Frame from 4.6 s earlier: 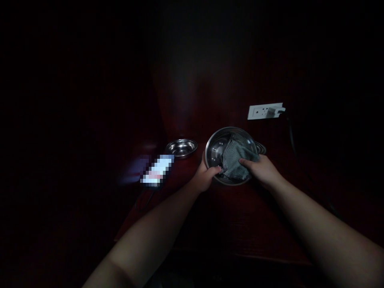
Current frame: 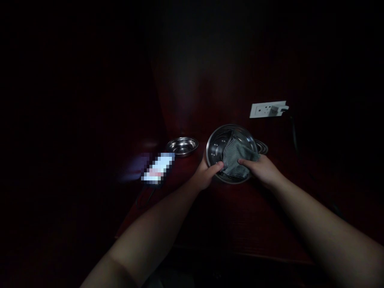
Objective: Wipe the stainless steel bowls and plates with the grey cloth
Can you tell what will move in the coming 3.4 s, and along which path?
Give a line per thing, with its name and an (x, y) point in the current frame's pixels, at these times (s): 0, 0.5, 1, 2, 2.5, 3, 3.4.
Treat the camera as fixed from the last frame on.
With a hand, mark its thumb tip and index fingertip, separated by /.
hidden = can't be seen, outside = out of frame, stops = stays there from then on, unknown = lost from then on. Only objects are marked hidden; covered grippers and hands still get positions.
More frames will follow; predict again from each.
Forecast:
left hand: (222, 164)/(218, 148) (222, 162)/(217, 145) (222, 163)/(217, 146) (222, 163)/(218, 146) (222, 162)/(218, 146) (228, 170)/(216, 142) (226, 169)/(216, 145)

